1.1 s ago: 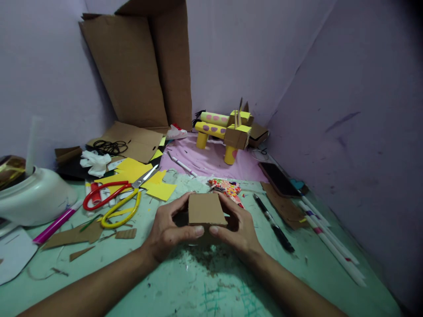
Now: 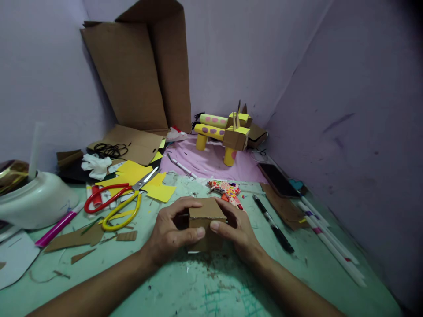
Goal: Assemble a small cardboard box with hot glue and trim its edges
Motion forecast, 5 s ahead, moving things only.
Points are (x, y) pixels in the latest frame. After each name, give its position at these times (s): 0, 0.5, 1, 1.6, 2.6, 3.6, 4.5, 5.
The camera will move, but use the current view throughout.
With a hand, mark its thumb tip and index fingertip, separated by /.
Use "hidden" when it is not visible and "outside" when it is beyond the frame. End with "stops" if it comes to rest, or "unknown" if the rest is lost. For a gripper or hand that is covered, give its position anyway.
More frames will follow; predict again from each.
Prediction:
small brown cardboard box: (206, 222) (197, 215) (189, 206) (182, 197) (184, 196) stops
colorful patterned hot glue gun: (227, 192) (227, 192) (239, 182) (241, 204) (230, 214) (226, 220) (230, 218) (232, 218)
left hand: (204, 233)/(201, 208) (197, 221)/(193, 201) (190, 213)/(186, 194) (186, 204)/(180, 188) (187, 204)/(182, 188) (193, 206)/(188, 190) stops
right hand: (210, 226)/(205, 204) (237, 191)/(240, 191) (234, 198)/(239, 204) (238, 221)/(236, 215) (233, 230)/(228, 227) (228, 234)/(230, 246) (229, 233)/(235, 248) (231, 235)/(232, 245)

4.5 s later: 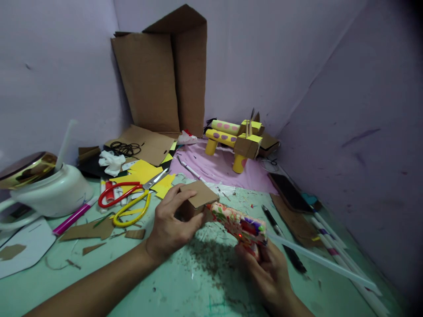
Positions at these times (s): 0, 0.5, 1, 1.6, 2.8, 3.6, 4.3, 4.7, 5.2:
small brown cardboard box: (197, 201) (197, 201) (199, 204) (213, 223) (214, 225) (214, 225) (205, 223) (214, 224) (217, 228)
colorful patterned hot glue gun: (240, 226) (241, 227) (260, 214) (238, 200) stops
left hand: (202, 210)/(198, 194) (202, 211)/(198, 194) (200, 213)/(197, 195) (208, 239)/(209, 214) (212, 249)/(210, 227) (211, 245)/(211, 222) (213, 229)/(210, 203) (214, 226)/(208, 204) (210, 237)/(208, 211)
right hand: (238, 243)/(243, 259) (239, 244)/(239, 256) (252, 232)/(250, 234) (242, 202)/(248, 208) (222, 243)/(221, 239) (225, 243)/(225, 237) (228, 237)/(219, 223) (221, 236)/(220, 215) (234, 233)/(249, 189)

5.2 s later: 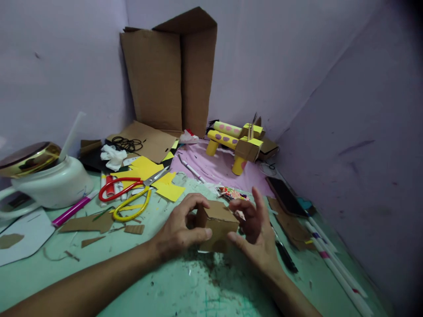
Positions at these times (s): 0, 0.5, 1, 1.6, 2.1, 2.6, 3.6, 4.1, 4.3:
small brown cardboard box: (217, 226) (217, 243) (208, 237) (200, 230) (203, 210) (209, 214) (201, 208) stops
crumpled white tissue: (114, 157) (114, 157) (114, 157) (157, 135) (253, 181) (247, 187) (265, 193) (275, 203) (256, 204)
left hand: (210, 234)/(209, 210) (206, 250)/(210, 220) (207, 255)/(214, 226) (190, 231)/(197, 207) (196, 204)/(195, 189) (197, 210)/(196, 193) (194, 205)/(193, 189) (193, 201)/(192, 187) (195, 202)/(192, 188)
right hand: (234, 232)/(250, 190) (275, 196)/(250, 184) (134, 162)/(128, 147) (165, 135)/(163, 138) (258, 182)/(254, 190) (245, 188)/(250, 195) (264, 189)/(261, 192) (277, 190)/(277, 198) (279, 190)/(269, 213)

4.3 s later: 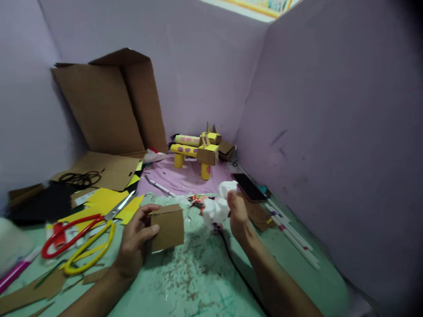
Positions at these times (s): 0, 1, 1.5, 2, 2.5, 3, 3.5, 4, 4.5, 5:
small brown cardboard box: (167, 228) (172, 228) (178, 232) (181, 234) (180, 232) (183, 217) (173, 229) (171, 245) (180, 225) (180, 228)
crumpled white tissue: (218, 206) (282, 220) stops
left hand: (160, 223)/(158, 209) (164, 228)/(161, 212) (168, 237)/(166, 218) (174, 238)/(172, 229) (175, 240)/(171, 223) (177, 234)/(165, 202) (159, 249)/(171, 198) (158, 260)/(189, 232) (173, 249)/(167, 199) (170, 244)/(155, 196)
right hand: (230, 188)/(230, 210) (291, 219)/(284, 199) (176, 235)/(182, 217) (179, 238)/(184, 226) (180, 237)/(186, 227) (187, 226)/(191, 200) (176, 255)/(197, 199) (173, 275)/(173, 206) (176, 250)/(186, 199) (202, 216)/(214, 191)

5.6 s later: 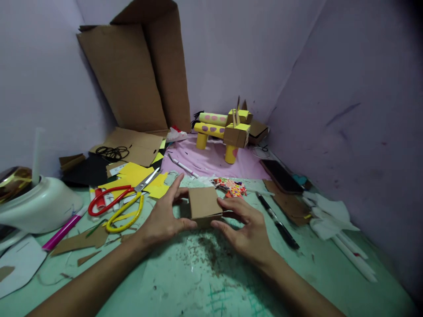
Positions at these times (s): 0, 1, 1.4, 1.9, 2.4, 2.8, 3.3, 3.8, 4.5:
small brown cardboard box: (204, 207) (204, 207) (204, 207) (206, 206) (206, 206) (199, 199) (192, 192) (194, 194) (189, 190)
colorful patterned hot glue gun: (232, 188) (232, 188) (232, 188) (232, 188) (232, 188) (232, 188) (233, 189) (247, 188) (227, 227)
left hand: (196, 221)/(182, 174) (199, 220)/(183, 175) (200, 220)/(183, 175) (198, 220)/(182, 177) (199, 223)/(184, 178) (192, 215)/(174, 174) (188, 210)/(167, 171) (189, 212)/(172, 173) (185, 206)/(171, 171)
right hand: (213, 221)/(214, 202) (216, 215)/(214, 202) (217, 214)/(215, 201) (220, 217)/(225, 187) (220, 216)/(223, 193) (246, 195)/(249, 192) (231, 198)/(242, 205) (234, 206)/(232, 204) (221, 244)/(214, 232)

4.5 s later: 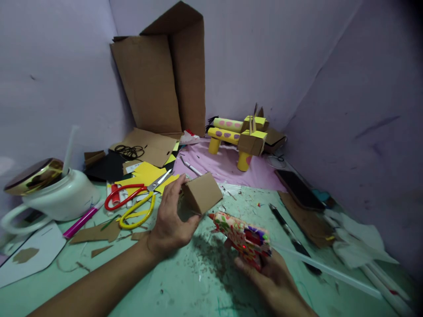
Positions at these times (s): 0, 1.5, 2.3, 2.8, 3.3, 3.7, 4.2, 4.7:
small brown cardboard box: (202, 195) (210, 209) (212, 210) stops
colorful patterned hot glue gun: (243, 238) (277, 262) (271, 257) (271, 257) (268, 258) (263, 262) (263, 261) (266, 260)
left hand: (197, 210)/(186, 173) (211, 227)/(199, 183) (210, 223)/(199, 184) (209, 223)/(200, 186) (210, 225)/(203, 188) stops
right hand: (233, 255)/(224, 241) (258, 278)/(246, 264) (255, 270)/(245, 262) (255, 271)/(244, 259) (252, 273)/(242, 264) (247, 276)/(238, 265) (246, 277)/(237, 260) (251, 274)/(241, 259)

